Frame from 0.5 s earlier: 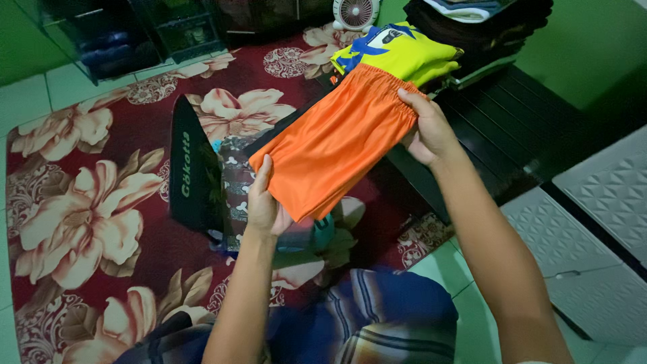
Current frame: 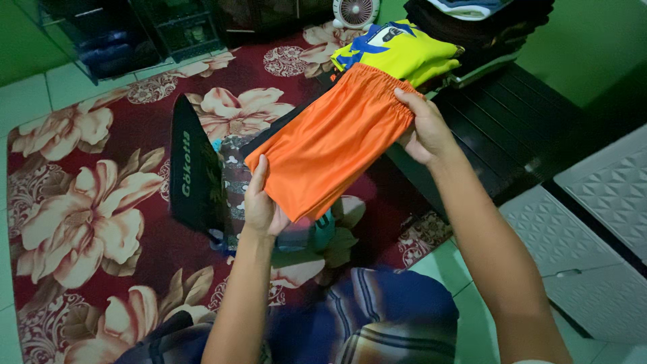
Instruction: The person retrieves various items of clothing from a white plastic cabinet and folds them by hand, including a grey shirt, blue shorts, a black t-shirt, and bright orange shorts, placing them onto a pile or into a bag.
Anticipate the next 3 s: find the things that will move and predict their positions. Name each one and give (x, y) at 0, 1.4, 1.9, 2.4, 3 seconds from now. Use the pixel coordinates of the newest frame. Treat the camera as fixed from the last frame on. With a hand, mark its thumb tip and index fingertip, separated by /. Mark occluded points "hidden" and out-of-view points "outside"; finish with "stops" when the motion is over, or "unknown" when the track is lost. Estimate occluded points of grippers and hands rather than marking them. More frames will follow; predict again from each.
folded orange shorts with a dark garment: (328, 142) (379, 82) (414, 52) (409, 48) (398, 55)
left hand: (263, 158)/(291, 142) (310, 88)/(342, 84) (359, 32)/(390, 33) (363, 40)/(383, 40) (378, 97)/(373, 75)
right hand: (400, 92)/(384, 87) (458, 35)/(438, 26) outside (482, 10)/(473, 4) (449, 37)/(447, 31)

